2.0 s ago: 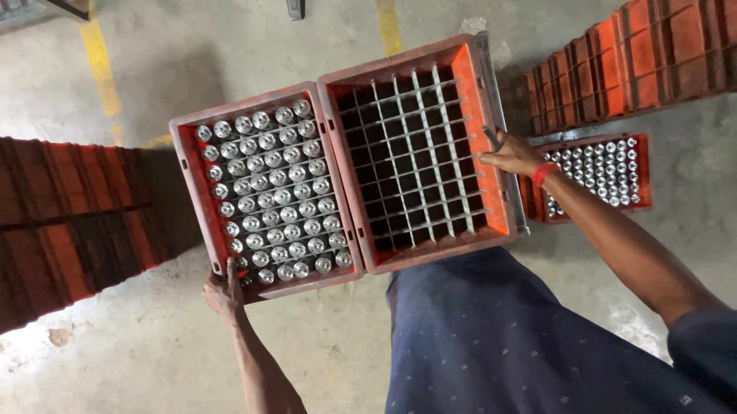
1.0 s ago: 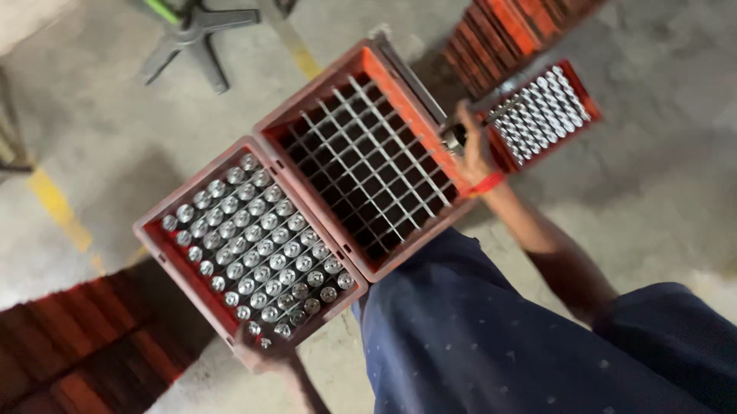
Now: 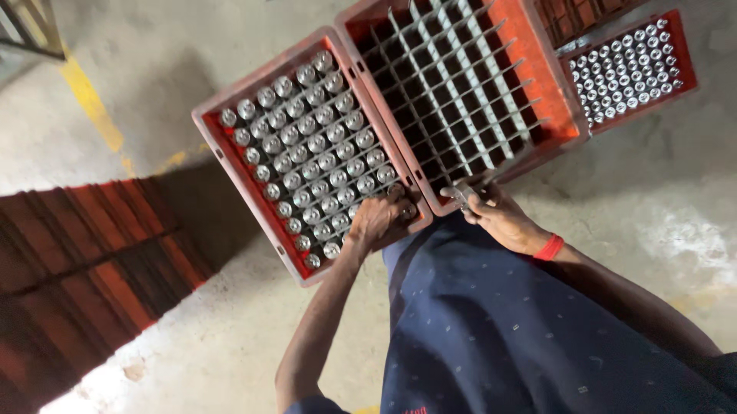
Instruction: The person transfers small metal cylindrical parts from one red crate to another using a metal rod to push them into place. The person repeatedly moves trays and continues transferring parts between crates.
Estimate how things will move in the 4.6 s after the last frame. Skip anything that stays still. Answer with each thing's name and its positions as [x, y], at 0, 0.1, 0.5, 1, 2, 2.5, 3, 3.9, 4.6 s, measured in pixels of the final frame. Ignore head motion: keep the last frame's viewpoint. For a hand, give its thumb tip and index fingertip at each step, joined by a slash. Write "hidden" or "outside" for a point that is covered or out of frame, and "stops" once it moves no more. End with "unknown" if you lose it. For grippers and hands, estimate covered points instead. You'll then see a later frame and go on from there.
metal gauge tool with rod handle: [466, 198] [466, 199] [473, 180] [507, 156] [495, 141] [485, 163] [488, 149] [501, 130] [487, 153]
small metal cylinder: [407, 210] [408, 210] [382, 206] [492, 185] [444, 188] stops
small metal cylinder: [396, 191] [396, 191] [396, 191] [396, 191] [396, 191] [394, 196] [468, 183] [458, 178] [462, 178]
left hand: [407, 223]/[409, 204] [406, 219]/[411, 206] [403, 208]/[393, 200] [500, 188]/[485, 185] [425, 209]/[424, 198] [395, 210]/[376, 199] [470, 184]/[461, 182] [454, 199]/[453, 180] [384, 188]/[364, 177]
right hand: [471, 194]/[460, 186] [467, 205]/[452, 189] [473, 193]/[465, 176] [514, 178]/[489, 153] [494, 156]/[485, 138] [482, 177]/[472, 159] [490, 169]/[472, 147] [498, 142]/[488, 131] [484, 168]/[476, 152]

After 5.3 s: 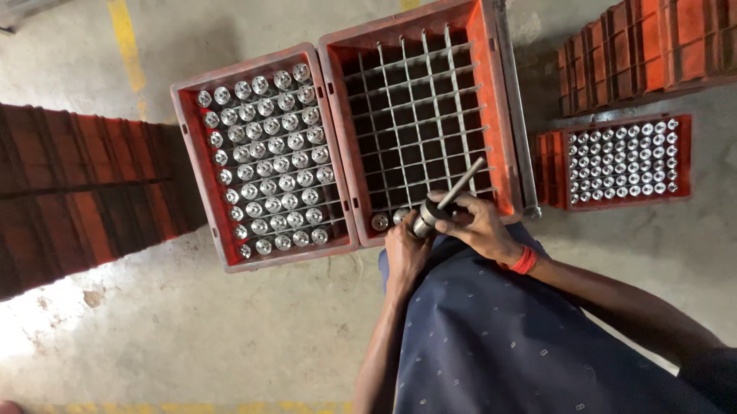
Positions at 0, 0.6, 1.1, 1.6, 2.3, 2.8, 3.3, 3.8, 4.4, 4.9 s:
metal gauge tool with rod handle: [442, 206] [478, 170] [459, 201] [442, 207] [454, 201] [475, 187] [456, 198] [436, 196] [484, 179] [500, 195]
small metal cylinder: [325, 175] [325, 175] [325, 175] [305, 195] [435, 224] [443, 210] stops
small metal cylinder: [320, 154] [320, 154] [320, 154] [320, 154] [320, 154] [320, 154] [319, 157] [397, 222] [449, 211] [467, 206]
left hand: [434, 230]/[422, 220] [417, 233]/[422, 212] [328, 186]/[318, 170] [333, 197]/[324, 189] [446, 234]/[430, 215] [403, 217]/[410, 208] [329, 167]/[313, 152] [407, 225]/[397, 213] [456, 232]/[444, 207] [374, 194]/[371, 185]
right hand: [439, 226]/[432, 198] [467, 184]/[464, 170] [453, 213]/[452, 199] [433, 222]/[429, 202] [453, 216]/[443, 195] [468, 201]/[468, 187] [448, 211]/[446, 197] [430, 216]/[425, 194] [479, 195]/[471, 176] [491, 211]/[496, 207]

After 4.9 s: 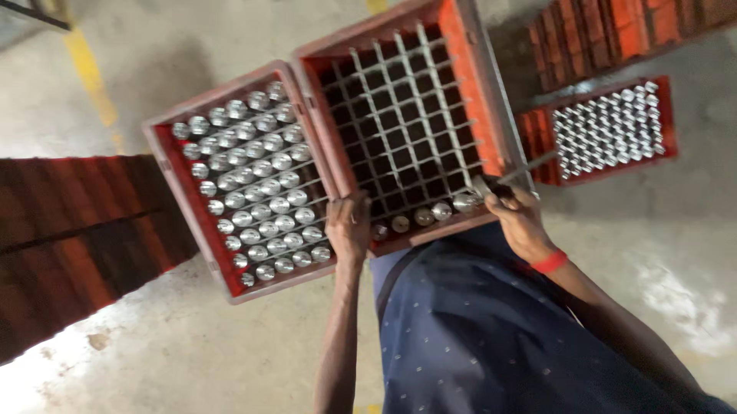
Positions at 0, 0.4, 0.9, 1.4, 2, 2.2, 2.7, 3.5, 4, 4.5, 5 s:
metal gauge tool with rod handle: [495, 184] [473, 186] [449, 199] [476, 199] [547, 163] [552, 151] [492, 97] [545, 88] [488, 162] [499, 162] [498, 185]
red crate with grid dividers: [250, 184] [250, 184] [250, 184] [250, 184] [250, 184] [250, 184] [266, 190] [255, 188] stops
small metal cylinder: [299, 152] [303, 149] [355, 205] [463, 219] [487, 193] stops
small metal cylinder: [293, 133] [293, 133] [293, 133] [293, 133] [293, 133] [293, 133] [293, 133] [293, 133] [288, 156] [457, 199] [490, 207]
left hand: [369, 201]/[364, 193] [318, 150]/[297, 129] [374, 199]/[369, 200] [476, 223]/[458, 206] [431, 220]/[426, 209] [324, 237]/[307, 236] [233, 242]/[238, 248] [287, 188]/[271, 175] [309, 149]/[289, 142] [459, 197]/[445, 191] [494, 215]/[474, 199]
right hand: [488, 202]/[493, 197] [469, 203]/[466, 184] [445, 215]/[439, 193] [479, 217]/[464, 192] [548, 165]/[545, 160] [539, 152]/[539, 150] [478, 97]/[494, 93] [577, 48]/[541, 67] [485, 165]/[474, 158] [500, 188]/[483, 163] [500, 209]/[483, 183]

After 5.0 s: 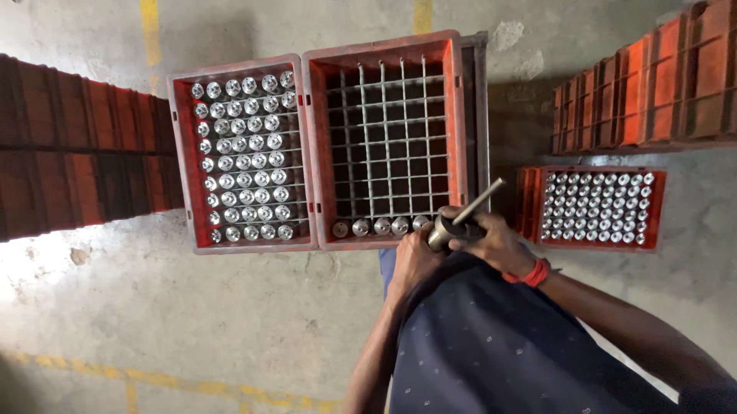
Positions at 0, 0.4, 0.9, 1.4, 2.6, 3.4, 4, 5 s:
metal gauge tool with rod handle: [457, 221] [458, 190] [440, 211] [446, 225] [443, 192] [444, 220] [403, 201] [443, 209]
small metal cylinder: [439, 236] [347, 208] stops
small metal cylinder: [289, 100] [289, 100] [289, 100] [255, 115] [361, 211] stops
small metal cylinder: [287, 79] [287, 79] [287, 79] [287, 79] [287, 79] [288, 79] [364, 210] [381, 206]
left hand: [448, 247]/[437, 227] [358, 229]/[349, 206] [305, 140]/[293, 125] [280, 121]/[262, 107] [363, 231]/[368, 208] [299, 77]/[285, 62] [375, 212]/[375, 202] [351, 233]/[354, 224]
right hand: [452, 243]/[446, 214] [443, 204]/[447, 186] [426, 222]/[434, 204] [431, 235]/[438, 216] [432, 204]/[437, 188] [432, 229]/[437, 217] [394, 219]/[397, 195] [433, 219]/[435, 207]

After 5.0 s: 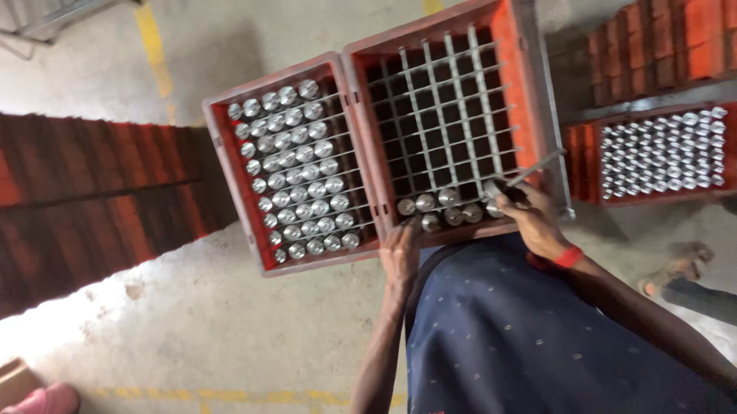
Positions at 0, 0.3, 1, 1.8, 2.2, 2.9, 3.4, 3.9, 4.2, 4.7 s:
metal gauge tool with rod handle: [507, 187] [490, 191] [479, 189] [528, 170] [527, 179] [487, 201] [489, 200] [548, 162] [544, 177] [494, 194]
small metal cylinder: [344, 221] [346, 222] [453, 216] [472, 200] [467, 192] stops
small metal cylinder: [350, 240] [350, 240] [350, 240] [350, 240] [350, 240] [327, 248] [470, 215] [490, 190] stops
left hand: [410, 229]/[412, 219] [357, 221]/[341, 216] [462, 218]/[449, 213] [487, 223]/[466, 201] [416, 228]/[415, 219] [331, 247]/[322, 234] [479, 224]/[466, 206] [481, 221]/[484, 188] [427, 224]/[430, 211] [347, 214]/[331, 205]
right hand: [498, 200]/[496, 187] [484, 205]/[482, 190] [472, 207]/[467, 184] [521, 186]/[513, 168] [519, 196]/[514, 176] [479, 214]/[475, 197] [483, 219]/[479, 190] [538, 177]/[533, 160] [541, 195]/[534, 171] [491, 208]/[488, 188]

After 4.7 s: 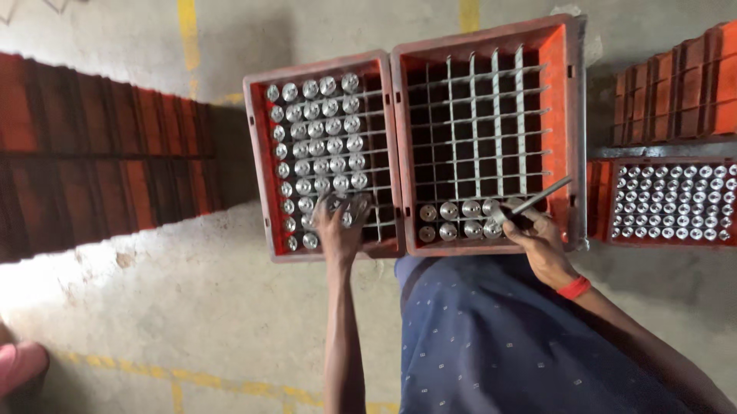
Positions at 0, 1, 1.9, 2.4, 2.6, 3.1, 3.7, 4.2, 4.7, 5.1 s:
metal gauge tool with rod handle: [512, 214] [560, 199] [524, 211] [477, 202] [486, 220] [534, 182] [508, 207] [488, 210] [501, 217] [548, 181]
small metal cylinder: [359, 205] [523, 221] [535, 211] [542, 204] stops
small metal cylinder: [359, 181] [359, 181] [357, 187] [444, 218] [468, 233] [428, 193] stops
small metal cylinder: [357, 161] [357, 161] [357, 161] [357, 161] [357, 161] [357, 161] [356, 162] [408, 199] [490, 235] [451, 193]
left hand: [364, 211]/[349, 200] [513, 243]/[503, 214] [367, 191]/[350, 180] [449, 223]/[444, 211] [482, 243]/[472, 230] [432, 215]/[421, 187] [368, 165]/[351, 154] [419, 201]/[414, 197] [497, 249]/[488, 230] [447, 215]/[439, 184]
right hand: [508, 227]/[506, 208] [548, 212]/[545, 194] [515, 225]/[514, 207] [471, 218]/[468, 197] [482, 237]/[476, 209] [526, 193]/[522, 176] [504, 219]/[501, 205] [482, 222]/[478, 203] [500, 234]/[490, 208] [538, 191]/[537, 186]

